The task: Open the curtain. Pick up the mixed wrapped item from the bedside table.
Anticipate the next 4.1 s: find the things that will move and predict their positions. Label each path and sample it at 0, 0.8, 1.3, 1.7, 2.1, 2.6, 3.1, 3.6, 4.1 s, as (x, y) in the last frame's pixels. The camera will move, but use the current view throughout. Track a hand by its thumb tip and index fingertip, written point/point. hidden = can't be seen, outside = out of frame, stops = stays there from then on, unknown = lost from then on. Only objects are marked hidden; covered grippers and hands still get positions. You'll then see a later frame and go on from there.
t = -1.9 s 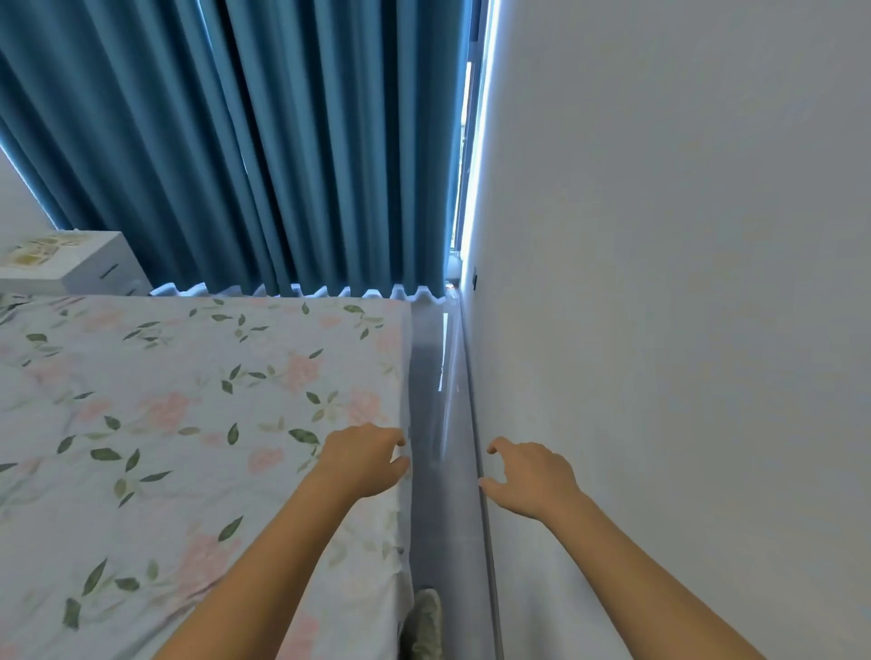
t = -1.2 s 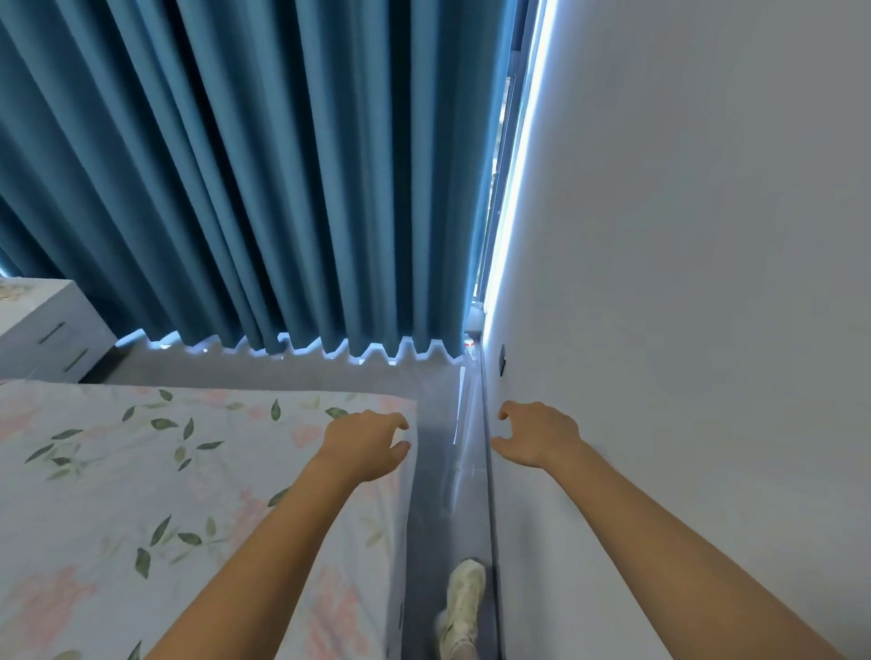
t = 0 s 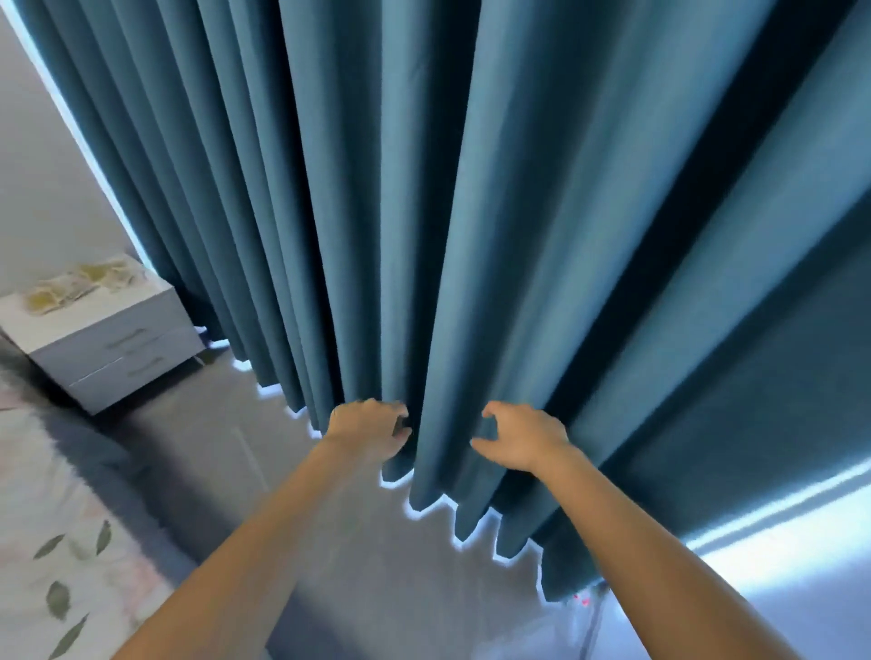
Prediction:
left hand: (407, 420)/(404, 410) (149, 273)/(147, 285) (34, 239)/(25, 248) (9, 217)/(6, 225) (26, 239)/(28, 245) (25, 281)/(20, 283) (35, 296)/(7, 311) (40, 286)/(27, 300) (39, 295)/(28, 310)
right hand: (471, 434)/(480, 408) (206, 256)/(201, 251) (94, 223)/(103, 222) (64, 210)/(68, 212) (83, 243)/(85, 246) (83, 272)/(116, 265) (95, 269)/(110, 256) (97, 267)/(103, 268) (100, 284)/(104, 282)

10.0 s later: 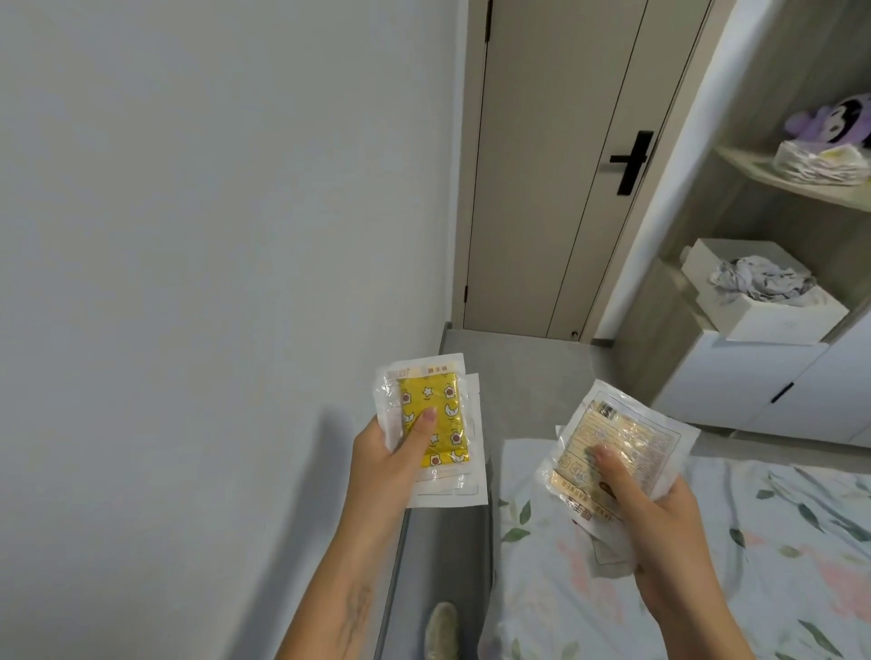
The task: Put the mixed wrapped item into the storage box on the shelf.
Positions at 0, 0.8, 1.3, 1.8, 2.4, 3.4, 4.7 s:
yellow patterned packet bunch: (433, 426) (480, 205) (544, 133) (658, 135) (759, 136) (820, 133) (829, 126)
mixed packet bunch with beige label: (615, 461) (548, 198) (599, 129) (714, 123) (833, 105) (862, 130) (863, 145)
left hand: (433, 404)/(436, 397) (481, 192)/(481, 193) (548, 128)/(550, 127) (663, 129)/(664, 131) (764, 132)/(763, 133) (822, 131)/(824, 125) (819, 134)/(835, 116)
right hand: (594, 445)/(593, 436) (543, 199)/(542, 200) (598, 132)/(599, 134) (716, 130)/(718, 131) (829, 108)/(854, 119) (861, 140)/(869, 126) outside

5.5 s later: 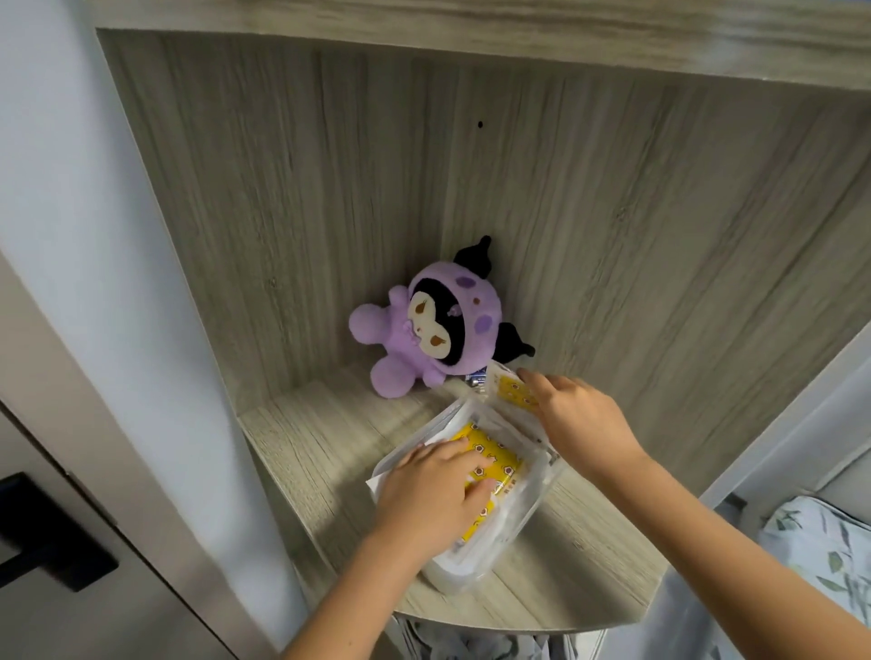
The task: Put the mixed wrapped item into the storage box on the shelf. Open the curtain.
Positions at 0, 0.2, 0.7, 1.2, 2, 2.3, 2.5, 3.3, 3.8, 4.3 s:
yellow patterned packet bunch: (479, 476) (480, 475) (478, 472) (442, 464) hidden hidden hidden hidden hidden hidden
mixed packet bunch with beige label: (514, 393) (518, 417) (510, 412) (522, 426) hidden hidden hidden hidden hidden hidden
left hand: (493, 473)/(492, 450) (492, 474)/(491, 453) (490, 475)/(492, 456) (553, 490)/(565, 466) unknown
right hand: (548, 414)/(522, 361) (538, 418)/(520, 398) (537, 425)/(527, 427) (676, 542)/(687, 526) unknown

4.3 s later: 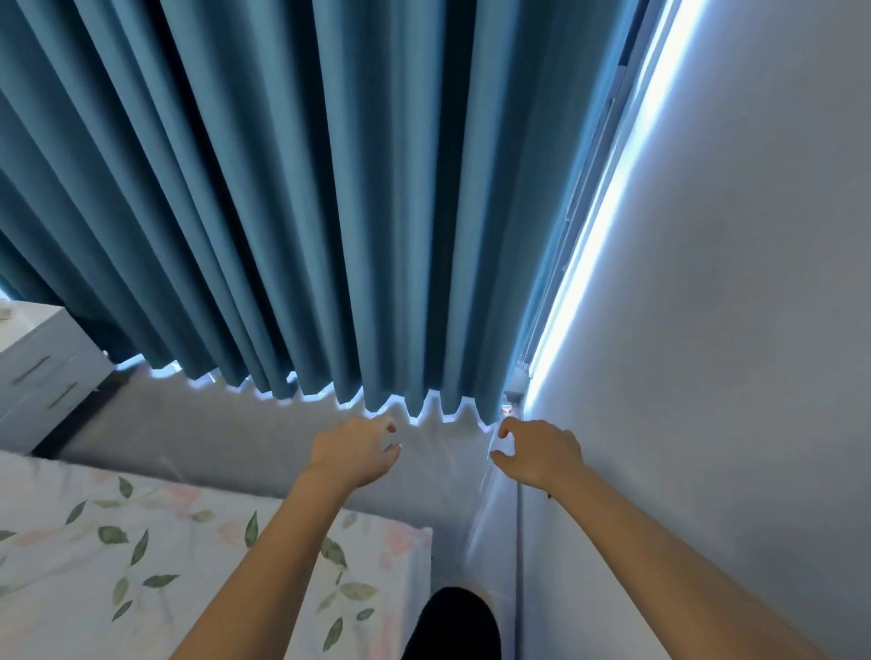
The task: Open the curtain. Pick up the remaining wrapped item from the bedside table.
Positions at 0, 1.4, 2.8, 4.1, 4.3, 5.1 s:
left hand: (395, 435)/(392, 419) (127, 238)/(114, 244) outside outside outside outside
right hand: (490, 443)/(498, 428) (172, 218)/(167, 216) outside outside outside outside

